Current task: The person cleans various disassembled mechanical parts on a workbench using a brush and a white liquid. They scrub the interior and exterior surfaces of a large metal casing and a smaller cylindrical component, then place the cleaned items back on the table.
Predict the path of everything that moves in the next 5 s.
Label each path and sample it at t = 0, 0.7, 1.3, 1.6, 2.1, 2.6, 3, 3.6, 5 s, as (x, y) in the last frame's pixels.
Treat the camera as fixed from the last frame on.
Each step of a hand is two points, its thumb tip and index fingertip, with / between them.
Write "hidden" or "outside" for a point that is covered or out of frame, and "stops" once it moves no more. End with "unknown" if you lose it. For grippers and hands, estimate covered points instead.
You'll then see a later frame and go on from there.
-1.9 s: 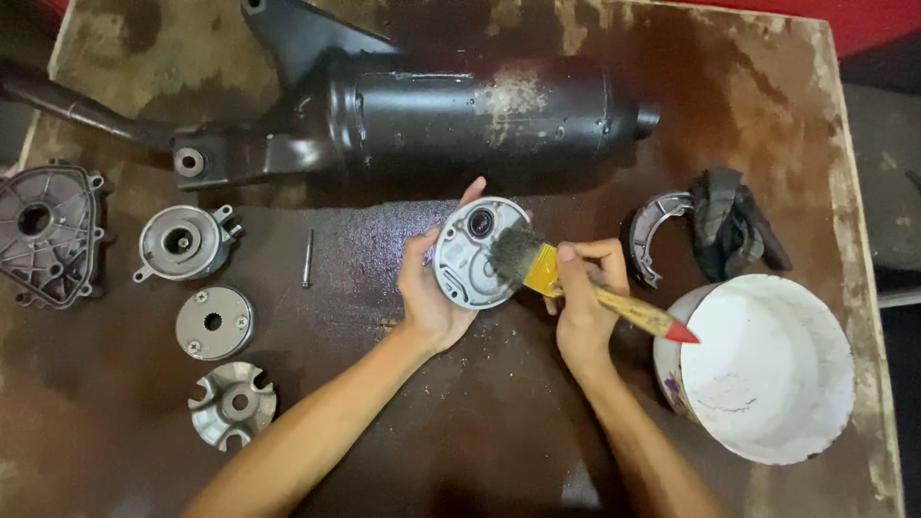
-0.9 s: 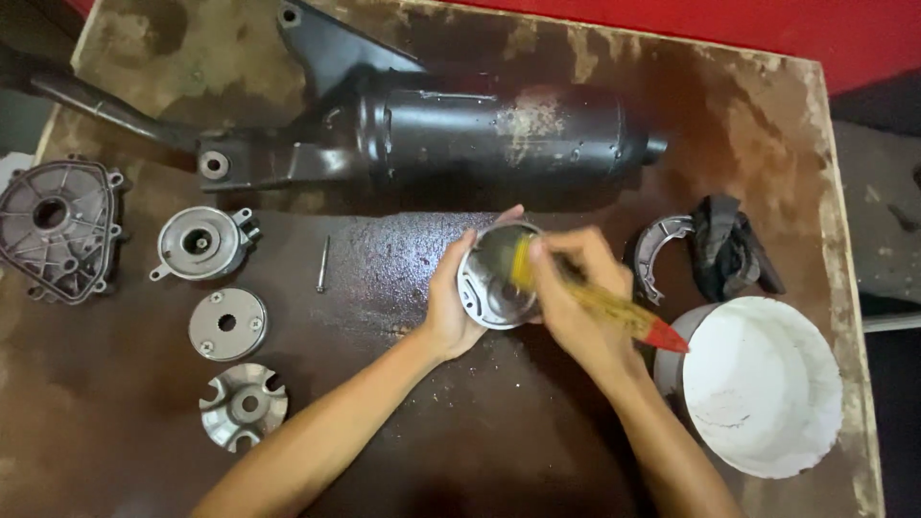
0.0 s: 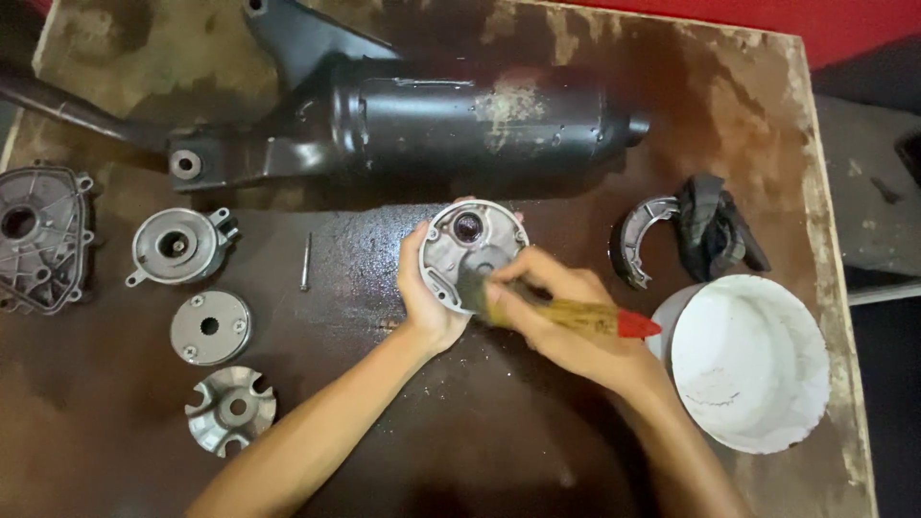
yellow paintbrush with red tip: (555, 309) (795, 367) (877, 367) (577, 298) (582, 290) (573, 286) (568, 294) (560, 306) (564, 271)
left hand: (421, 226)/(480, 217) (434, 226)/(488, 214) (434, 223)/(489, 204) (434, 226)/(492, 210) (432, 226)/(490, 210) (424, 223)/(480, 211) (428, 224)/(480, 206) (427, 226)/(479, 208) (437, 228)/(500, 229)
right hand: (493, 294)/(499, 282) (708, 307)/(712, 304) (778, 298)/(781, 302) (535, 252)/(541, 236) (538, 242)/(544, 233) (520, 246)/(522, 241) (516, 256)/(523, 241) (500, 296)/(496, 288) (516, 228)/(510, 217)

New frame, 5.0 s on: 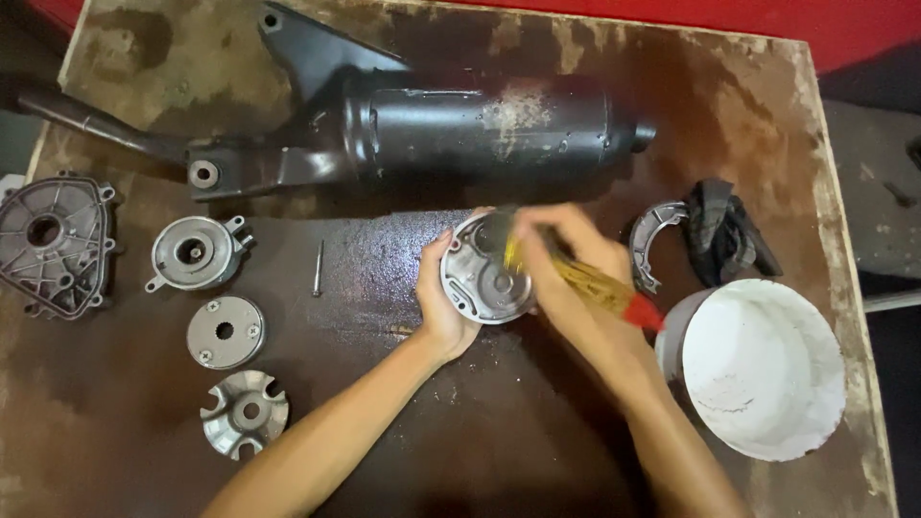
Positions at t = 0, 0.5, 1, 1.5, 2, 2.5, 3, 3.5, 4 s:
yellow paintbrush with red tip: (570, 276) (588, 286) (584, 301) (597, 299) (586, 290) (573, 289) (558, 287) (580, 301) (579, 293)
left hand: (444, 236)/(506, 236) (433, 240)/(485, 220) (434, 236)/(487, 214) (433, 237)/(487, 216) (429, 239)/(482, 220) (432, 236)/(485, 225) (437, 238)/(487, 224) (433, 239)/(483, 216) (437, 236)/(497, 233)
right hand: (522, 235)/(516, 224) (534, 252)/(529, 249) (534, 268)/(530, 261) (549, 258)/(545, 247) (534, 251)/(531, 246) (513, 260)/(506, 255) (497, 268)/(488, 260) (528, 282)/(519, 273) (523, 273)/(515, 271)

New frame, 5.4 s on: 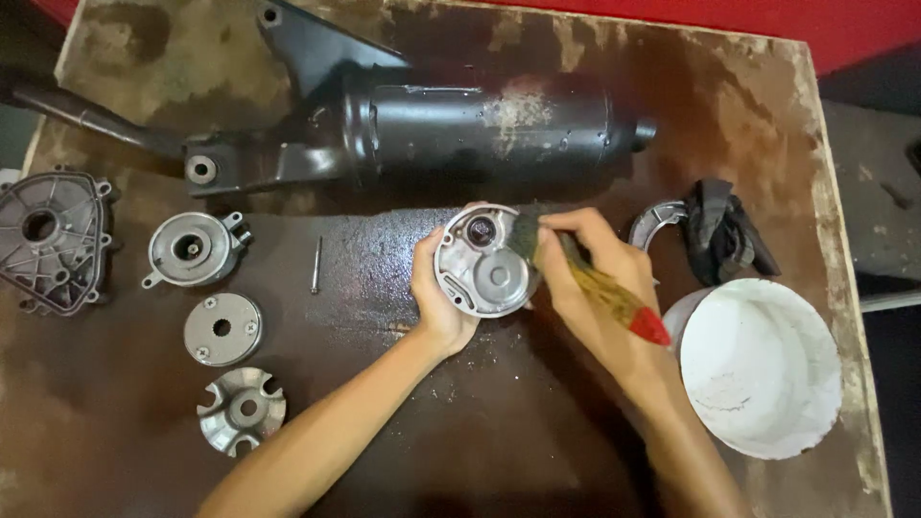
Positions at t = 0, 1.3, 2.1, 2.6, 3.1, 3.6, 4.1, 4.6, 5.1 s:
round silver metal cover: (486, 260) (489, 264) (489, 267) (496, 270) stops
yellow paintbrush with red tip: (587, 281) (581, 280) (579, 290) (565, 276) (560, 265) (577, 289) (562, 293) (553, 288) (572, 306)
left hand: (431, 236)/(487, 229) (434, 233)/(492, 230) (437, 236)/(493, 233) (445, 238)/(499, 240) (460, 235)/(525, 243) (451, 236)/(515, 240) (457, 230)/(519, 235) (459, 236)/(523, 246) (446, 237)/(500, 233)
right hand: (545, 238)/(545, 228) (532, 240)/(531, 230) (525, 261)/(519, 252) (506, 244)/(504, 237) (505, 252)/(501, 250) (513, 274)/(510, 275) (498, 280)/(491, 282) (489, 278)/(482, 267) (516, 277)/(508, 270)

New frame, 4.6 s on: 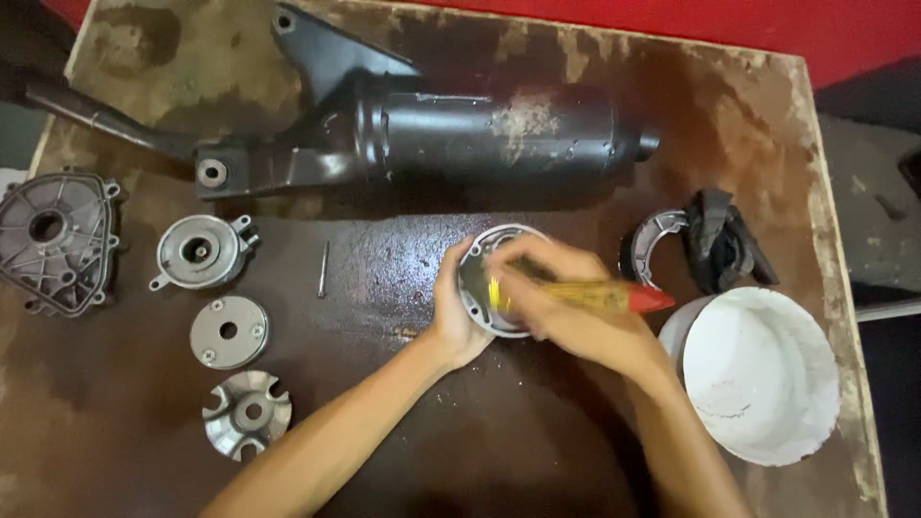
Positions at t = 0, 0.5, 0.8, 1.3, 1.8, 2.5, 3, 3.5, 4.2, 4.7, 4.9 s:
round silver metal cover: (507, 279) (500, 277) (499, 273) (497, 271) (496, 273) (495, 272) (497, 276) (496, 273) (502, 266) (503, 255) (523, 260)
yellow paintbrush with red tip: (561, 292) (580, 310) (578, 312) (572, 311) (578, 318) (593, 315) (594, 324) (581, 304) (574, 313) (635, 369) (616, 342)
left hand: (468, 239)/(530, 249) (454, 240)/(507, 237) (446, 239)/(499, 235) (447, 238)/(495, 233) (441, 242)/(493, 233) (441, 240)/(491, 229) (440, 244)/(484, 222) (444, 244)/(497, 237) (457, 233)/(507, 204) (471, 250)/(491, 226) (499, 264)/(496, 224)
right hand: (499, 280)/(491, 270) (526, 281)/(518, 273) (520, 303)/(505, 291) (511, 295)/(503, 291) (514, 311)/(512, 310) (537, 295)/(537, 287) (537, 311)/(533, 301) (525, 281)/(528, 271) (518, 269)/(521, 258) (561, 313)/(563, 290) (549, 299)/(552, 282)

